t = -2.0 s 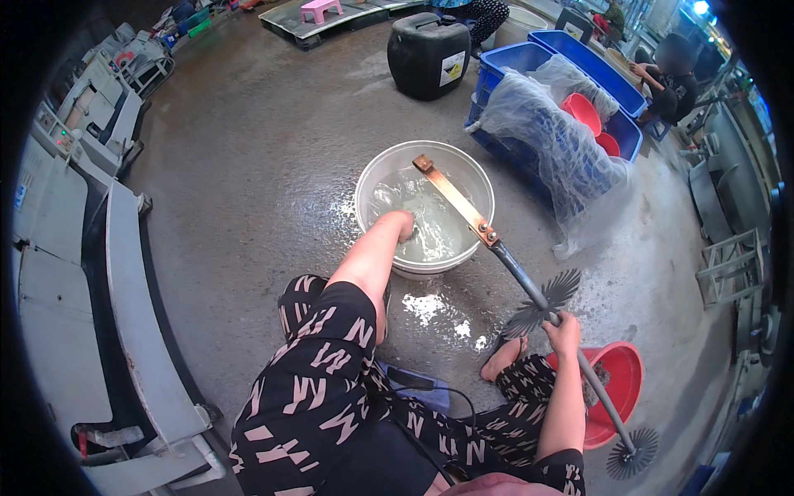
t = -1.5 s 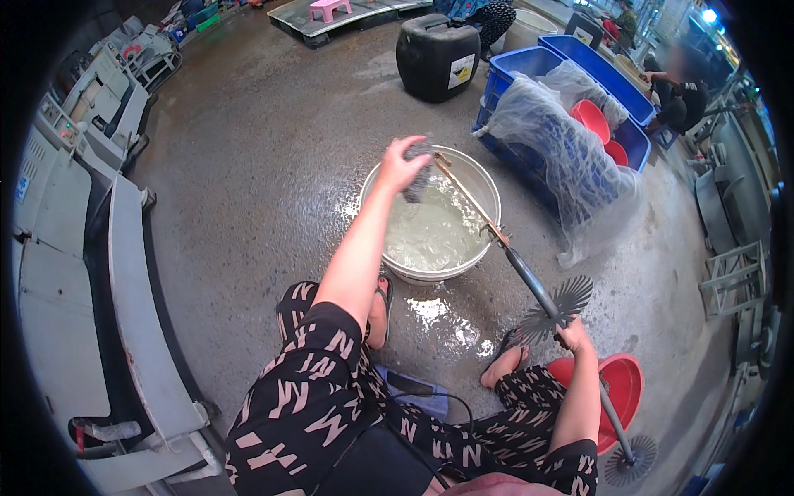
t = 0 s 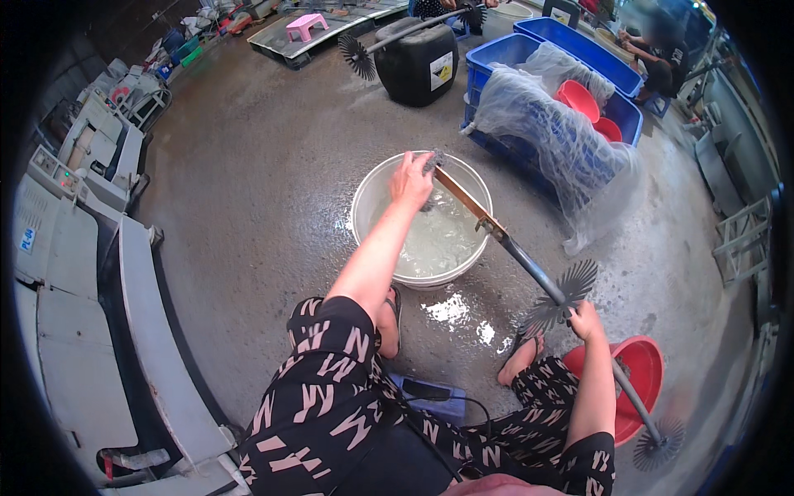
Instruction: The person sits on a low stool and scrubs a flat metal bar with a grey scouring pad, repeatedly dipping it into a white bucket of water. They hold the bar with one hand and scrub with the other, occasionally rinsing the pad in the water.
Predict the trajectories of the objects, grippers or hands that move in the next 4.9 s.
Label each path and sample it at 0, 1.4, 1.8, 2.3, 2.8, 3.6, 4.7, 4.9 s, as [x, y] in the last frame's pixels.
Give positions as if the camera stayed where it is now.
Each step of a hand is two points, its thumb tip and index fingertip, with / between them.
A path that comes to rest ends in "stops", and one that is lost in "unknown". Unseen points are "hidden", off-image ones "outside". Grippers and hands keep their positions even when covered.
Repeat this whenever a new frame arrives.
metal rod with flat copper bar and spiked discs: [547, 285] [550, 288] [548, 289] [541, 309] stops
grey scouring pad: [428, 180] [439, 230] [432, 177] [400, 196] [411, 235] [409, 196] [429, 229] [456, 234]
left hand: [438, 179]/[439, 163] [444, 212]/[438, 199] [442, 162]/[431, 147] [405, 175]/[395, 171] [420, 226]/[419, 215] [405, 175]/[394, 168] [447, 222]/[447, 208] [457, 235]/[459, 220]
right hand: [563, 314]/[573, 317] [561, 315]/[573, 317] [561, 317]/[572, 318] [557, 335]/[567, 335] [561, 333]/[573, 334] [562, 333]/[572, 330] [556, 333]/[565, 330] [556, 334]/[564, 331]

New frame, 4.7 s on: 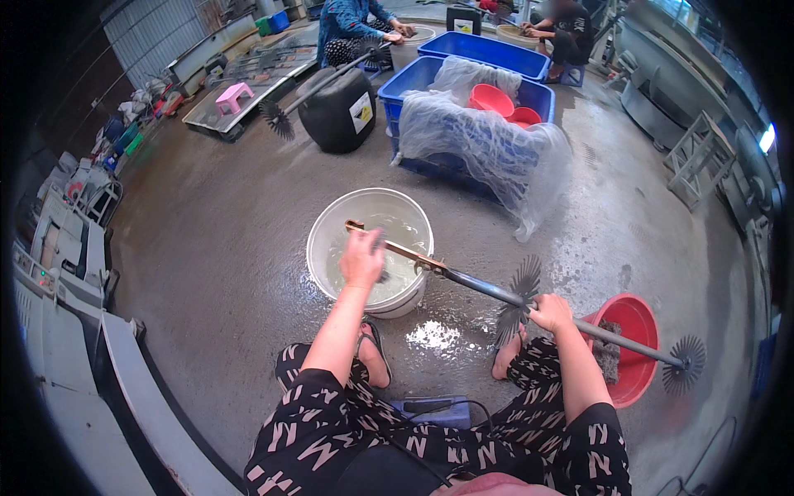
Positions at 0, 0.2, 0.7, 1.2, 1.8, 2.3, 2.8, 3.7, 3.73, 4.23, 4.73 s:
grey scouring pad: [376, 258] [402, 255] [345, 273] [344, 244] [417, 265] [365, 280] [405, 252] [369, 246] [373, 249] [406, 259] [377, 281]
left hand: [390, 248]/[387, 235] [402, 256]/[400, 243] [351, 258]/[342, 244] [341, 227]/[332, 218] [417, 260]/[416, 245] [370, 288]/[367, 272] [412, 249]/[407, 235] [386, 240]/[382, 229] [382, 237]/[377, 227] [418, 266]/[418, 253] [386, 286]/[394, 272]

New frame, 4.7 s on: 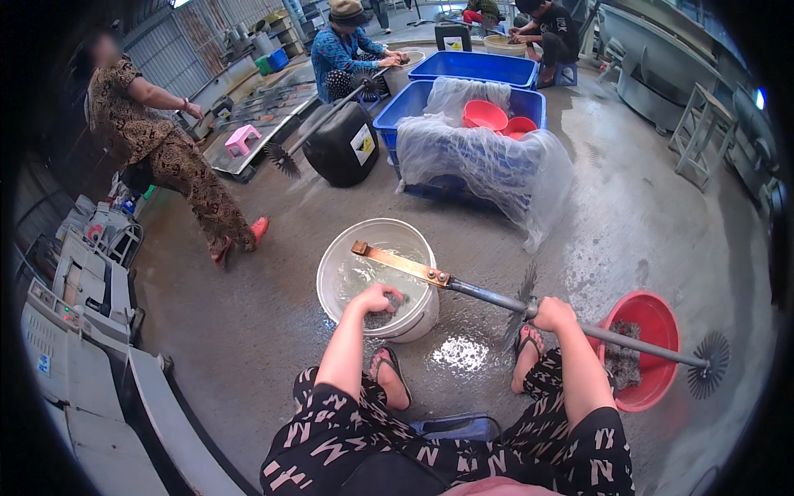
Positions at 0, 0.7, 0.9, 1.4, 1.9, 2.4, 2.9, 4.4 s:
grey scouring pad: [385, 308] [380, 280] [404, 290] [372, 289] [385, 299] [380, 267] [376, 286] hidden
left hand: [393, 311]/[401, 297] [389, 272]/[385, 256] [411, 285]/[410, 266] [375, 289]/[369, 268] [396, 295]/[396, 279] [383, 258]/[376, 245] [376, 278]/[369, 260] [465, 307]/[472, 282]

